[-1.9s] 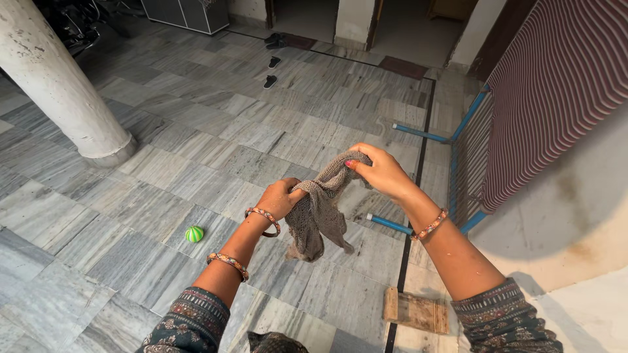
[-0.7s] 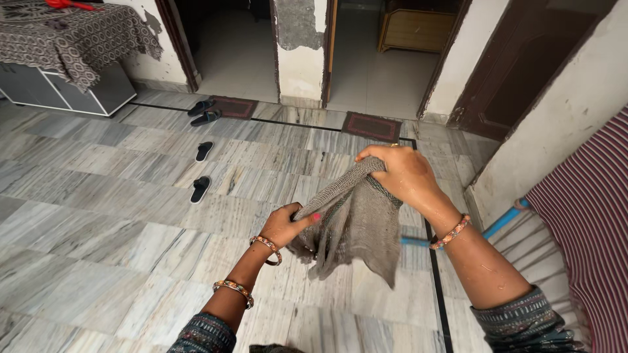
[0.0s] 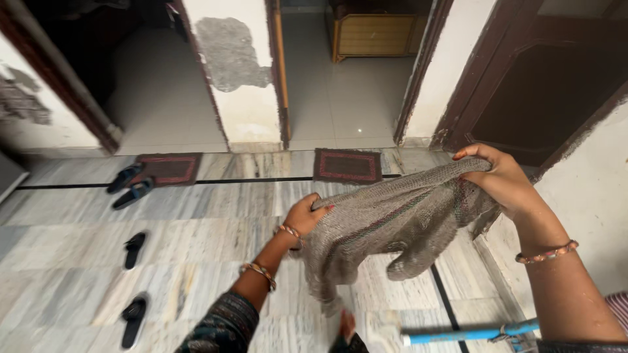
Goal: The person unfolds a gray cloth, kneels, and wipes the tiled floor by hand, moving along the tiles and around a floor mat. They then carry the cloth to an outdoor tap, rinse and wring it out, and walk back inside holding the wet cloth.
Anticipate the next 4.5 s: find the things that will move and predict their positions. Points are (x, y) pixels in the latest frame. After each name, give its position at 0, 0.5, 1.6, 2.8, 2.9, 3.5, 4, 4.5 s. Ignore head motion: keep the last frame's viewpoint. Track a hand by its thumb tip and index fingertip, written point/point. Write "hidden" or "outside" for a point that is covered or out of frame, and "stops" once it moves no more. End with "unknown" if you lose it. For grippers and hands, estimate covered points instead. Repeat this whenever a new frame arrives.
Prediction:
gray cloth: (392, 218) (376, 145) (360, 51) (317, 37) (312, 36) (303, 48) (303, 79) (299, 82)
left hand: (330, 209)/(320, 208) (332, 160)/(328, 146) (317, 55)/(317, 55) (288, 33)/(291, 36) (285, 32)/(288, 34) (278, 62)/(278, 61) (291, 83)/(292, 82) (282, 78)/(278, 77)
right hand: (459, 176)/(452, 159) (414, 92)/(409, 81) (388, 25)/(386, 22) (335, 26)/(333, 28) (332, 23)/(331, 26) (330, 51)/(329, 52) (320, 77)/(328, 77) (304, 73)/(308, 71)

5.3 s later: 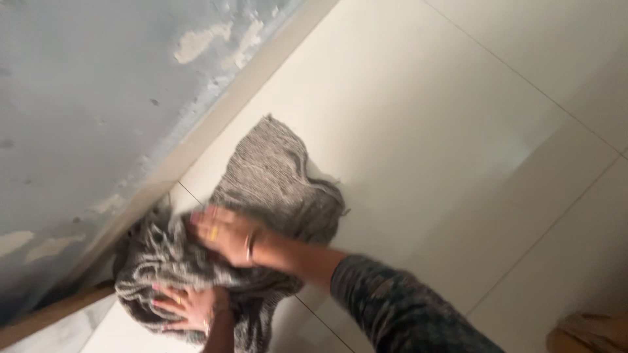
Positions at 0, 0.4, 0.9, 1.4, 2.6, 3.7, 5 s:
gray cloth: (240, 235) (347, 115) (449, 152) (415, 230) (350, 181) (258, 242) (184, 350)
left hand: (214, 282)/(178, 278) (351, 156)/(333, 135) (425, 216)/(427, 180) (387, 303)/(404, 271) (330, 184)/(311, 169) (218, 313)/(203, 276) outside/(110, 345)
right hand: (214, 254)/(195, 234) (434, 54)/(461, 16) (601, 187)/outside (467, 277)/(507, 277) (268, 112)/(283, 79) (233, 177)/(253, 145) outside/(131, 340)

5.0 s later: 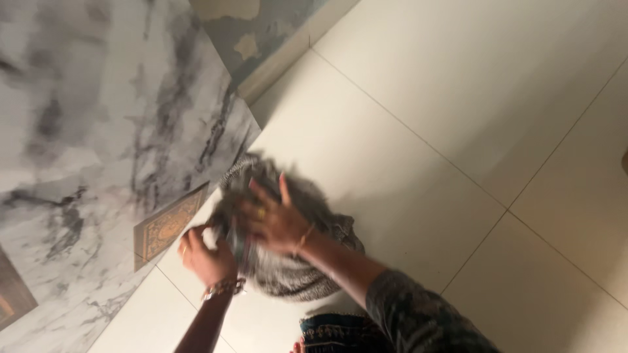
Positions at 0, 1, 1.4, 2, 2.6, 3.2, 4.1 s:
gray cloth: (283, 235) (553, 269) (530, 150) (320, 109) (343, 244) (449, 198) (310, 227)
left hand: (219, 241)/(212, 227) (307, 169)/(309, 150) (327, 178)/(318, 142) (307, 166)/(297, 135) (291, 150)/(276, 120) (304, 152)/(288, 127) (274, 127)/(261, 103)
right hand: (247, 241)/(235, 221) (575, 233)/(604, 253) (502, 100)/(550, 96) (283, 141)/(275, 99) (324, 272)/(312, 262) (410, 190)/(442, 171) (317, 268)/(299, 256)

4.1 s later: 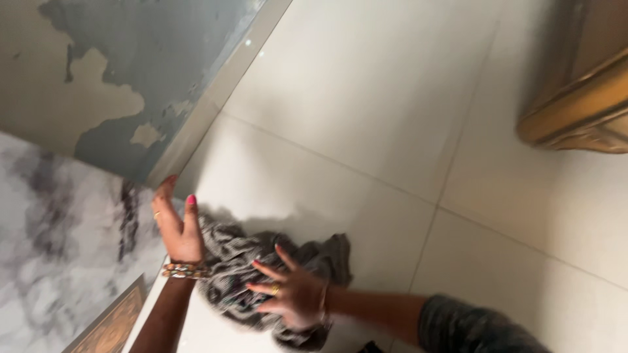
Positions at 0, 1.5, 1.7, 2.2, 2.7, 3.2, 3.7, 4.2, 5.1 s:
gray cloth: (270, 279) (487, 108) (472, 135) (549, 289) (345, 173) (235, 253) (480, 217) outside (387, 262)
left hand: (193, 198)/(173, 179) (330, 203)/(324, 171) (325, 205)/(319, 172) (270, 208)/(254, 174) (229, 213)/(208, 185) (287, 164)/(262, 140) (430, 234)/(425, 199) (431, 262)/(439, 225) (404, 219)/(402, 183)
right hand: (288, 320)/(266, 314) (467, 106)/(498, 97) (450, 145)/(477, 131) (526, 269)/(565, 277) (305, 209)/(317, 174) (219, 270)/(224, 235) (474, 215)/(500, 210) outside (341, 281)/(362, 252)

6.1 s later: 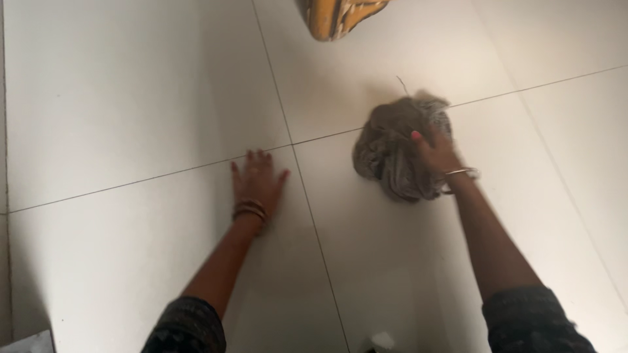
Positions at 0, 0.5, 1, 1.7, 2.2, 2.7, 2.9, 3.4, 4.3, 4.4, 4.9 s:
gray cloth: (404, 147) (250, 154) (247, 267) (571, 293) (342, 124) (163, 306) (239, 287) (536, 284) (317, 191) (298, 218) (393, 183)
left hand: (285, 170)/(264, 148) (233, 168)/(225, 152) (267, 146)/(255, 133) (276, 169)/(266, 154) (204, 181)/(193, 170) (182, 182)/(171, 164) (260, 178)/(250, 157) (353, 248)/(351, 235) (345, 214)/(357, 189) (351, 207)/(363, 182) (418, 203)/(415, 176)
right hand: (408, 133)/(428, 116) (230, 181)/(232, 152) (235, 272)/(221, 254) (563, 267)/(596, 279) (308, 134)/(325, 98) (160, 347)/(133, 316) (224, 308)/(214, 280) (527, 281)/(559, 271) (292, 207)/(291, 186) (277, 240)/(274, 214) (376, 189)/(387, 160)

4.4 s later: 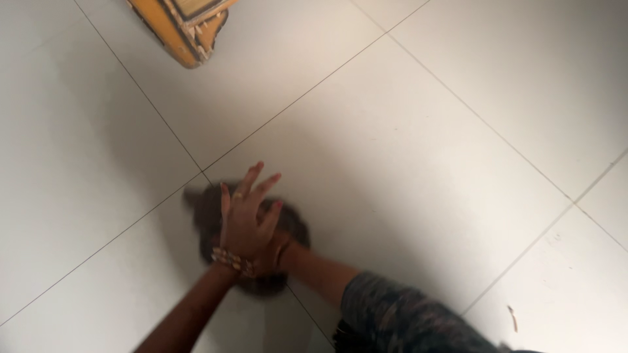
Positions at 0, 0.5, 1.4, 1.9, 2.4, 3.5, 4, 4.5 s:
gray cloth: (250, 235) (323, 163) outside (360, 133) (297, 304) (342, 179) (121, 278) outside
left hand: (280, 206)/(279, 178) (345, 173)/(333, 149) (377, 167)/(352, 150) (361, 204)/(340, 188) (301, 206)/(269, 195) outside outside outside
right hand: (238, 265)/(226, 241) (309, 176)/(309, 145) (627, 185)/outside (346, 166)/(343, 134) (304, 326)/(280, 304) (324, 204)/(318, 165) (132, 312)/(95, 292) outside

